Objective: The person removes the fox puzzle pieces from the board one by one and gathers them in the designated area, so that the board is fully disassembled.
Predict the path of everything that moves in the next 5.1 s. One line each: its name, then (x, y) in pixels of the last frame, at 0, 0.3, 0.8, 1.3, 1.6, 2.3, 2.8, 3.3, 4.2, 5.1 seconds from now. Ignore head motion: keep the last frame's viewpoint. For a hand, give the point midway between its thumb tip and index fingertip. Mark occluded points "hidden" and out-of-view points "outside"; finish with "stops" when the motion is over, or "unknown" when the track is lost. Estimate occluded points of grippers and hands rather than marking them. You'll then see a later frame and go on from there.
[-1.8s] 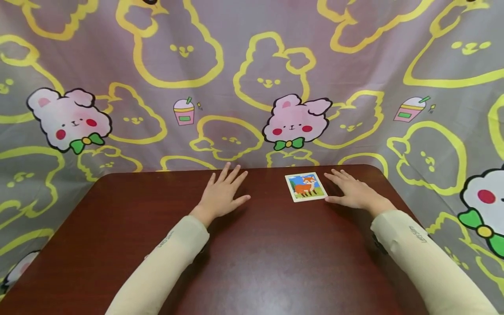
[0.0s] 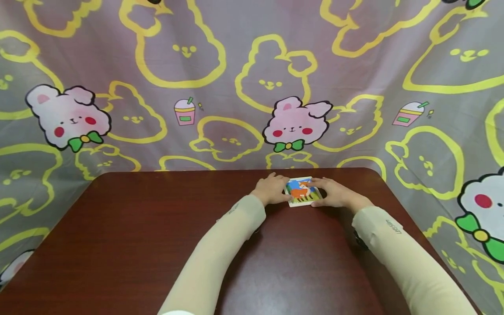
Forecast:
wooden fox puzzle board: (303, 192) (301, 193) (297, 196) (291, 204) (285, 207) (271, 218) (260, 230) (254, 236) stops
blue and green puzzle piece: (293, 185) (291, 186) (287, 189) (281, 195) (276, 199) (262, 209) (250, 219) (246, 226) (240, 229) (240, 229)
blue sky puzzle piece with fox ear: (302, 184) (300, 185) (296, 188) (290, 195) (285, 198) (271, 208) (260, 219) (255, 225) (251, 227) (251, 227)
fox head puzzle piece: (309, 184) (308, 185) (304, 189) (299, 196) (294, 199) (280, 209) (270, 220) (265, 226) (261, 228) (261, 228)
orange fox body puzzle piece: (302, 192) (300, 193) (295, 196) (289, 204) (283, 207) (269, 218) (258, 230) (253, 236) (249, 239) (249, 239)
right hand: (308, 195) (308, 196) (305, 201) (300, 208) (294, 213) (281, 225) (272, 237) (266, 243) (254, 234) (240, 231)

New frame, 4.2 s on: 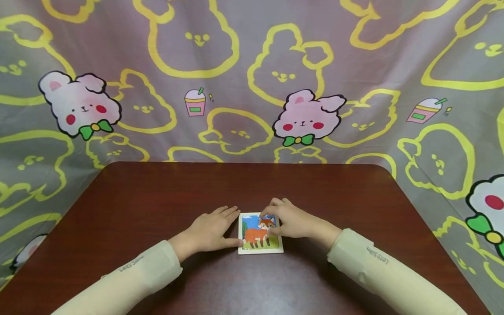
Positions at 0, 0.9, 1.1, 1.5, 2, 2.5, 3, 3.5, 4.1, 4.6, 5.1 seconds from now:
blue and green puzzle piece: (249, 222) (249, 222) (249, 222) (249, 222) (247, 222) (248, 221) (248, 221) (248, 220) (256, 217) (271, 214) (287, 209)
right hand: (262, 227) (248, 224) (247, 223) (249, 223) (249, 223) (248, 222) (246, 220) (247, 219) (256, 215) (270, 212) (287, 208)

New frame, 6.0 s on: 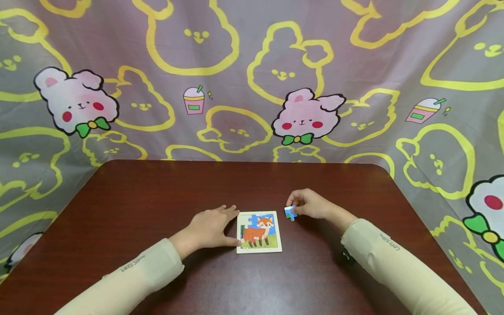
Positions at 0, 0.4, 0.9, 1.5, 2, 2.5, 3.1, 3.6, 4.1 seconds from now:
right hand: (290, 211) (291, 211) (282, 208) (256, 220) stops

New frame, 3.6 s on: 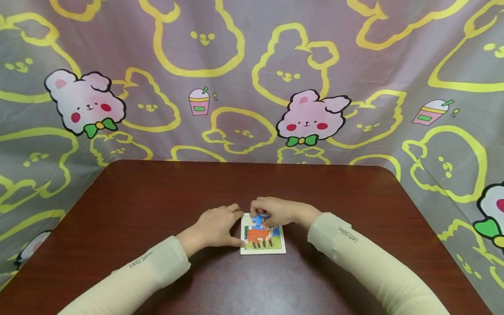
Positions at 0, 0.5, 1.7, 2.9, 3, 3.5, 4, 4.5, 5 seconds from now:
blue sky puzzle piece with fox ear: (259, 220) (260, 220) (273, 215) (309, 208) (311, 209) (313, 212) (313, 212) (313, 214) hidden
right hand: (258, 224) (258, 222) (271, 216) (307, 206) (309, 207) (311, 210) (311, 209) (301, 208) (279, 218)

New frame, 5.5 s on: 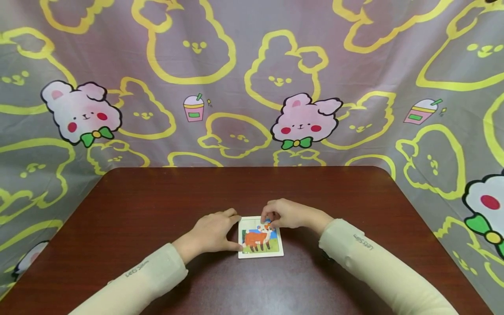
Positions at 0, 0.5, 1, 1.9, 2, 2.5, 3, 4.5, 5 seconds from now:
fox head puzzle piece: (269, 224) (269, 224) (269, 223) (269, 222) (269, 221) (270, 222) (275, 221) (312, 211) (325, 211)
right hand: (266, 227) (265, 228) (266, 227) (266, 228) (266, 228) (265, 228) (270, 225) (308, 214) (321, 213)

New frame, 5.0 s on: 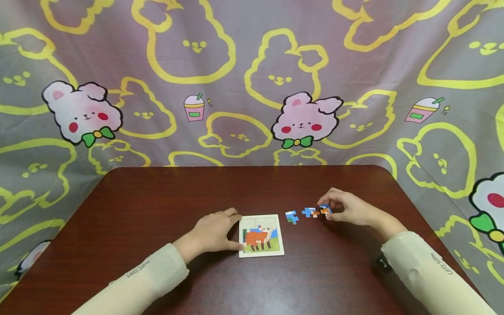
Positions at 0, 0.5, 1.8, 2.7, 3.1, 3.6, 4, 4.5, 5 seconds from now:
right hand: (322, 212) (326, 213) (303, 213) (258, 230) (254, 234) stops

